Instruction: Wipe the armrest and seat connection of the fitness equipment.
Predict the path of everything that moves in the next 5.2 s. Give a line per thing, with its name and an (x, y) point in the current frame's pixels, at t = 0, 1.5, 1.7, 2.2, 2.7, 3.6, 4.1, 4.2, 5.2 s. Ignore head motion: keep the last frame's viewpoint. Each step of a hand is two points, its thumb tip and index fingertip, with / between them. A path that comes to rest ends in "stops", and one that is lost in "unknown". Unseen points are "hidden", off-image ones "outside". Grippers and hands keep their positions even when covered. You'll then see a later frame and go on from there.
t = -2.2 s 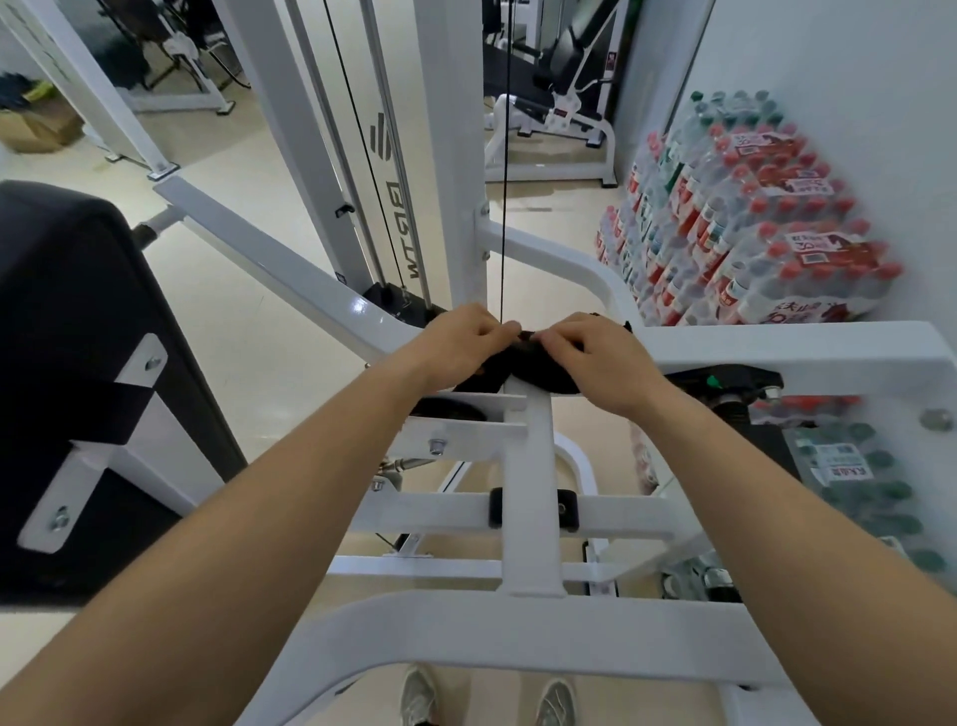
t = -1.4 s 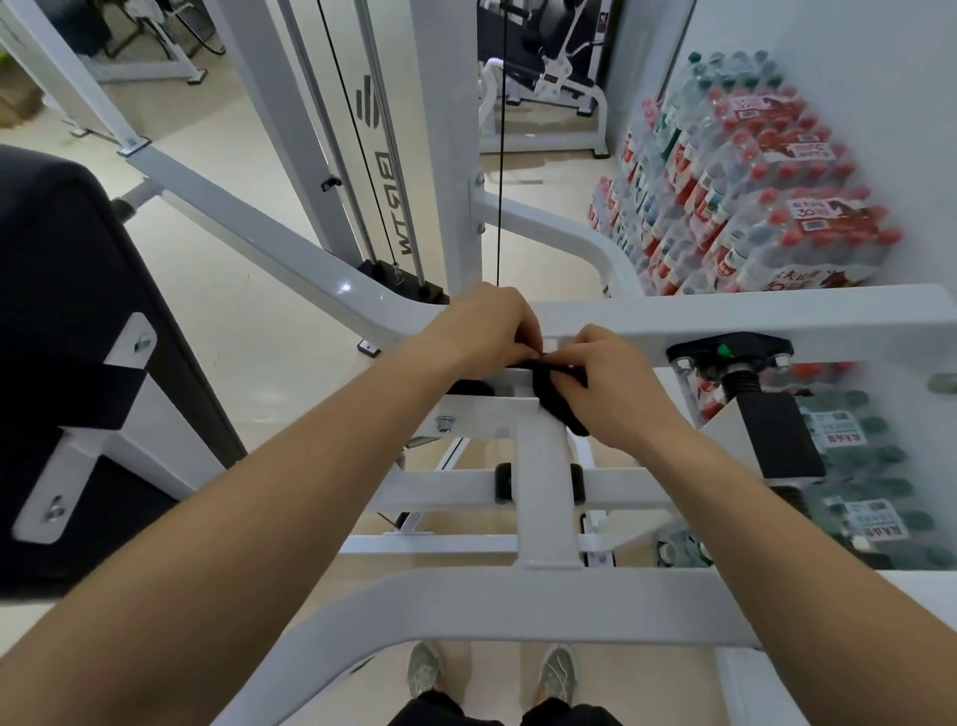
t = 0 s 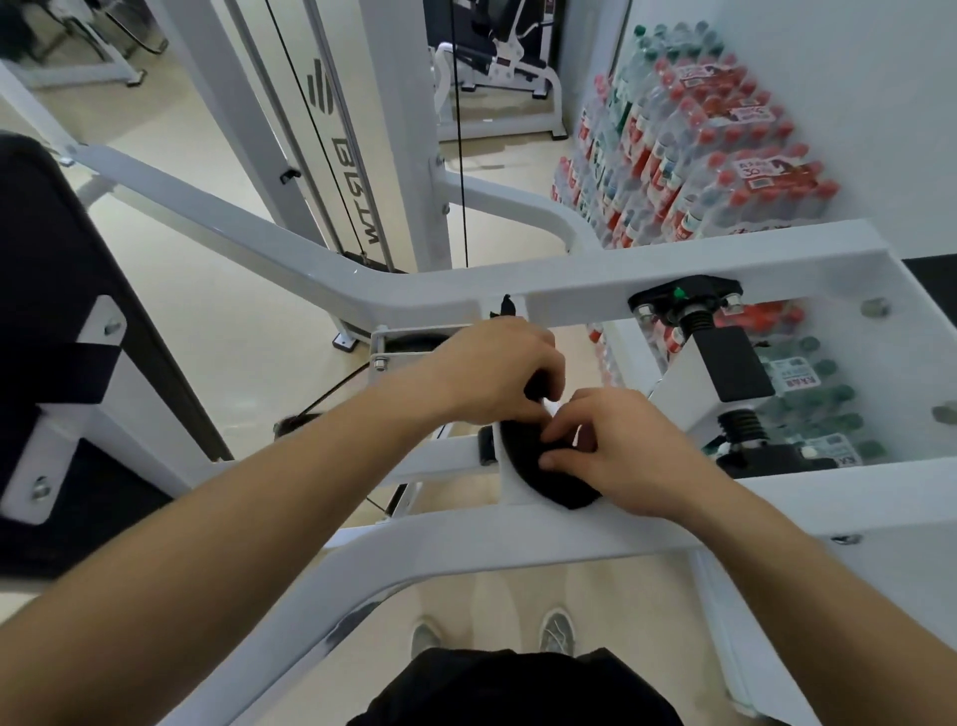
black cleaning cloth: (535, 446) (794, 499) (855, 490) outside (760, 475) outside (874, 205) (839, 232) (555, 277)
left hand: (549, 409)/(554, 394) (728, 523)/(774, 467) (805, 511)/(838, 456) outside (709, 515)/(760, 476) outside (856, 215)/(845, 205) (832, 223)/(798, 239) (550, 247)/(547, 265)
right hand: (540, 456)/(540, 448) (762, 544)/(801, 494) (840, 525)/(860, 484) outside (734, 530)/(767, 487) outside (901, 211)/(891, 176) (867, 230)/(853, 204) (570, 262)/(565, 259)

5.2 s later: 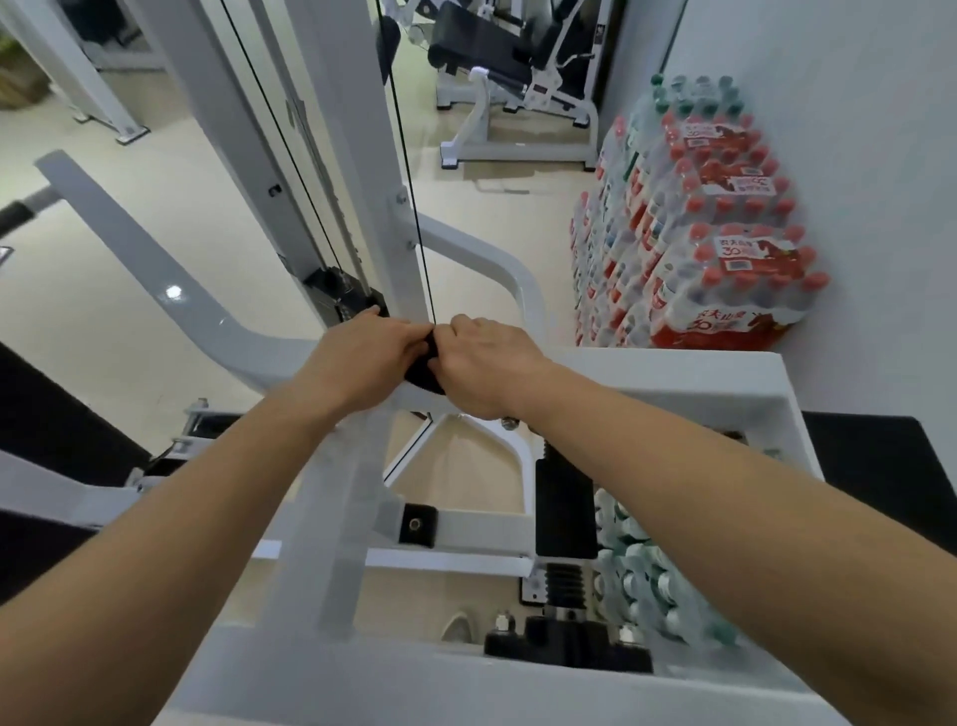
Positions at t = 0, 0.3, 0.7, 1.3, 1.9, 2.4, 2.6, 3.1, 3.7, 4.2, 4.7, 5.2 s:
black cleaning cloth: (425, 364) (577, 364) (721, 365) (515, 367) (801, 428) (830, 467) (833, 467) (863, 497) (824, 467) (835, 525) (806, 519) (805, 526)
left hand: (421, 332)/(425, 347) (578, 339)/(563, 346) (720, 342)/(699, 353) (514, 345)/(518, 337) (786, 400)/(805, 395) (796, 440)/(801, 454) (801, 434)/(815, 442) (862, 442)/(825, 439) (782, 425)/(774, 425) (863, 550)/(859, 507) (799, 529)/(812, 524) (802, 478)/(807, 480)
right hand: (436, 353)/(445, 344) (590, 352)/(595, 348) (729, 359)/(738, 355) (526, 368)/(532, 337) (814, 448)/(815, 400) (857, 468)/(839, 433) (865, 474)/(833, 431) (853, 516)/(888, 449) (904, 492)/(896, 469) (913, 456)/(891, 443) (911, 474)/(893, 456) (836, 534)/(792, 487)

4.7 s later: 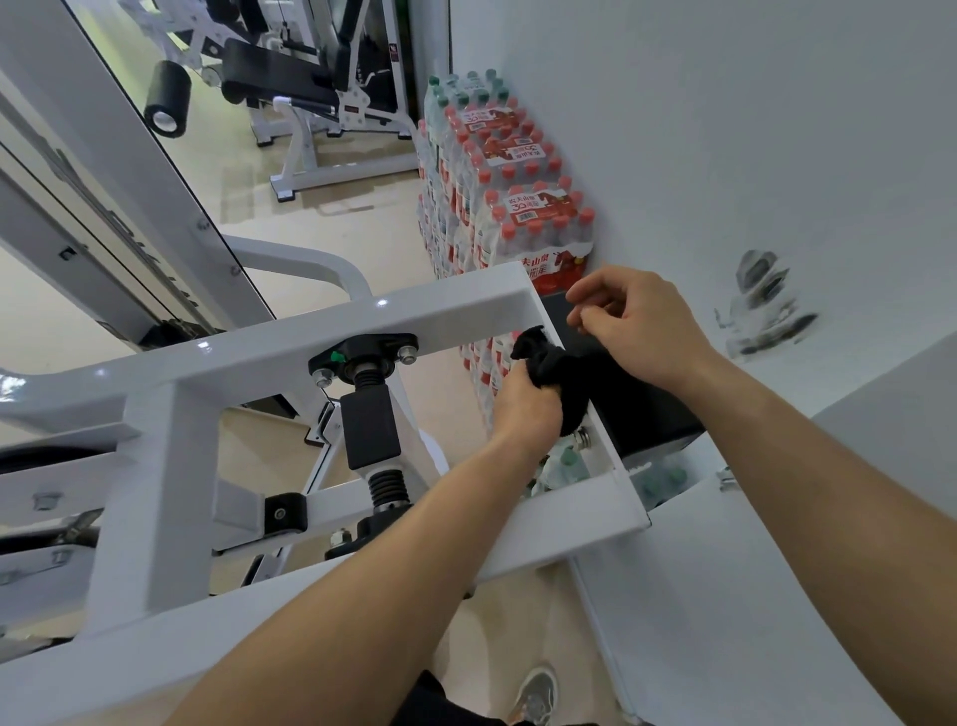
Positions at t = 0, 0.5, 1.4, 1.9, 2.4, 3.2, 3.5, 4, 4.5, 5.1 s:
black cleaning cloth: (555, 374) (549, 377) (548, 366) (571, 416) (543, 355) (578, 442) (576, 448) (577, 461) (535, 341) (594, 300)
left hand: (551, 383)/(561, 377) (538, 342)/(550, 345) (525, 333)/(538, 349) (544, 379)/(555, 393) (510, 320)/(518, 337) (582, 441)/(578, 462) (594, 450)/(566, 468) (554, 464)/(560, 463) (552, 346)/(506, 314) (594, 320)/(597, 279)
right hand: (582, 307)/(566, 298) (562, 372)/(530, 350) (613, 326)/(587, 321) (610, 364)/(589, 338) (611, 363)/(588, 337) (607, 362)/(591, 339) (607, 360)/(592, 339) (605, 359)/(591, 340) (582, 342)/(574, 300) (606, 310)/(605, 265)

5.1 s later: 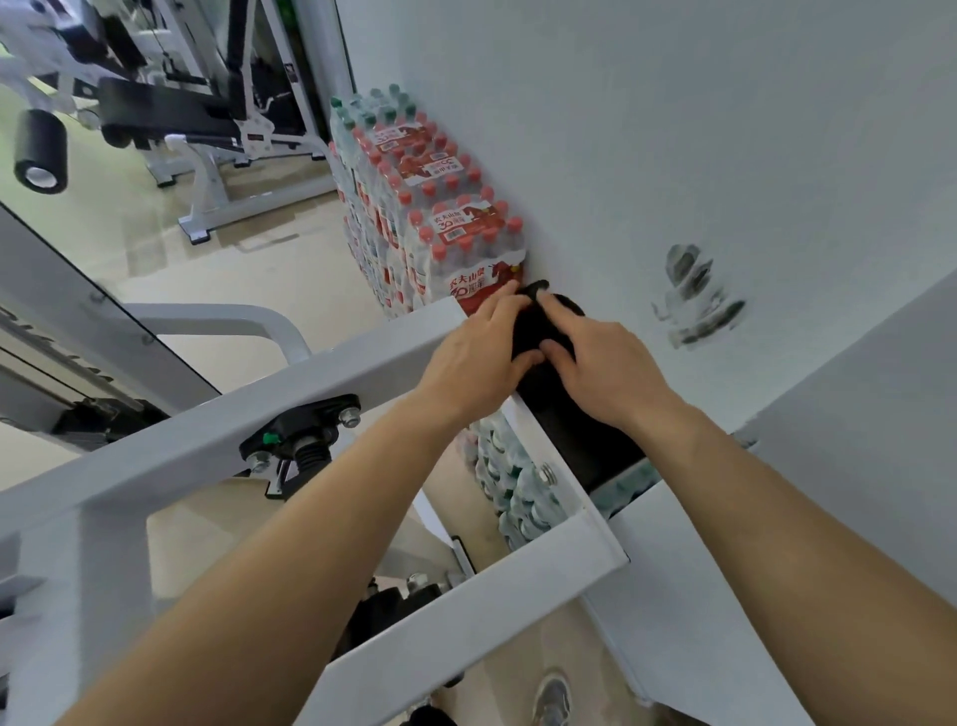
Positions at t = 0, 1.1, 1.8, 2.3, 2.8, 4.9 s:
black cleaning cloth: (534, 329) (606, 478) (618, 607) (555, 629) (487, 668) hidden
left hand: (537, 350)/(533, 306) (609, 527)/(602, 455) (599, 595)/(628, 574) (504, 658)/(539, 647) (426, 709)/(475, 701) unknown
right hand: (548, 338)/(539, 292) (628, 520)/(600, 471) (628, 628)/(629, 577) (550, 648)/(549, 645) (487, 702)/(503, 640) (321, 490)/(289, 484)

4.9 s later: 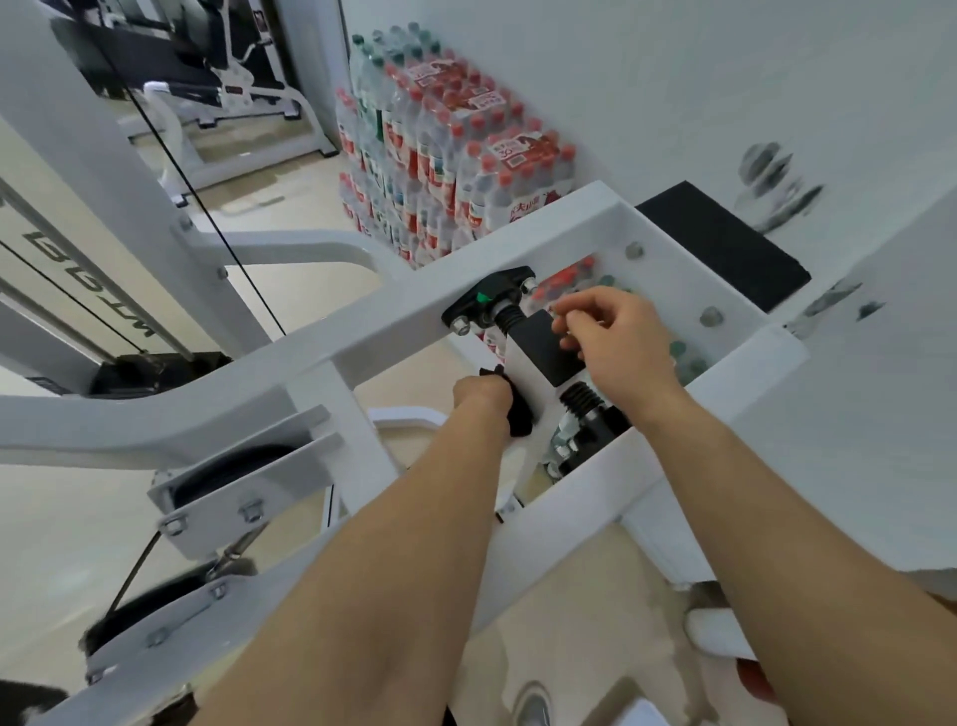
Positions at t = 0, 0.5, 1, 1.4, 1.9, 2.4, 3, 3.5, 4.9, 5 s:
black cleaning cloth: hidden (536, 407) (510, 412) (533, 373) (616, 275) (564, 346) (549, 381) (556, 375) (461, 446) (458, 446)
right hand: (575, 313)/(550, 309) (611, 310)/(588, 310) (605, 314)/(586, 314) (587, 298)/(566, 290) (615, 255)/(603, 220) (561, 328)/(532, 329) (546, 363)/(520, 360) (548, 360)/(523, 353) (438, 420)/(417, 413) (435, 417)/(409, 409)

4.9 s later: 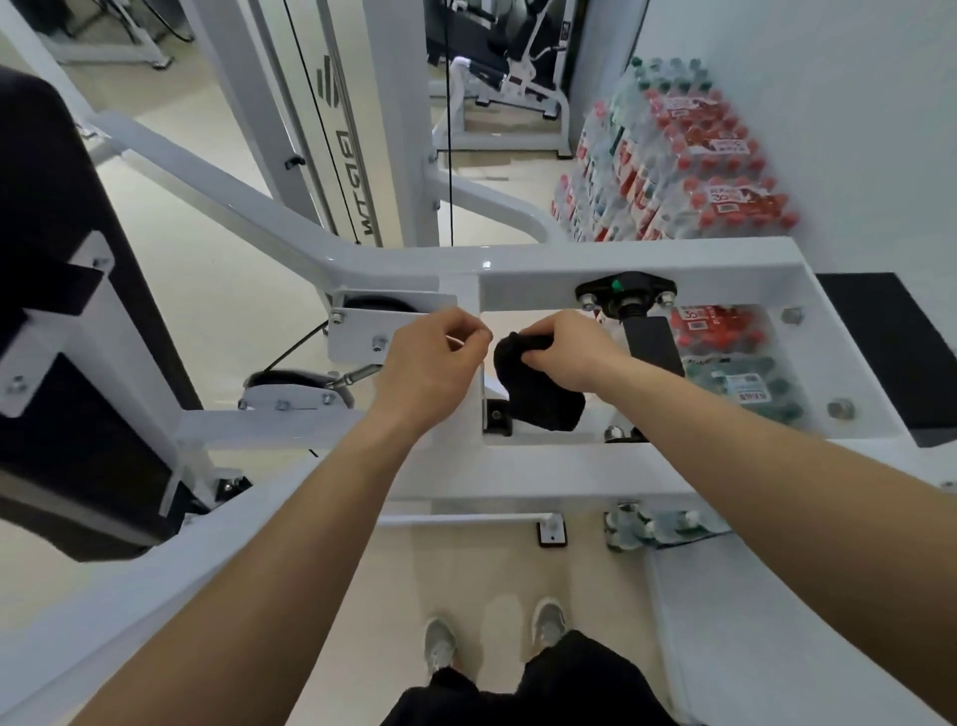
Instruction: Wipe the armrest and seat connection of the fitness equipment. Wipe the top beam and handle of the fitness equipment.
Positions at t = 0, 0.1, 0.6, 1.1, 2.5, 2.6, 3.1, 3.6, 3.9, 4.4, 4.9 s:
black cleaning cloth: (534, 385) (531, 382) (589, 374) (554, 634) (543, 451) (531, 436) (558, 417) (565, 422) (519, 422) (507, 477) (383, 423)
left hand: (483, 328)/(488, 335) (488, 331)/(495, 340) (535, 365)/(543, 376) (526, 618)/(536, 608) (462, 473)/(469, 466) (447, 460)/(447, 444) (452, 443)/(447, 419) (445, 447)/(448, 422) (443, 449)/(447, 422) (409, 468)/(409, 445) (312, 481)/(310, 458)
right hand: (527, 354)/(515, 343) (526, 349)/(511, 336) (582, 340)/(575, 301) (560, 622)/(583, 583) (554, 460)/(552, 433) (529, 445)/(521, 421) (555, 438)/(551, 415) (567, 445)/(570, 424) (520, 436)/(509, 415) (510, 485)/(504, 461) (380, 442)/(386, 422)

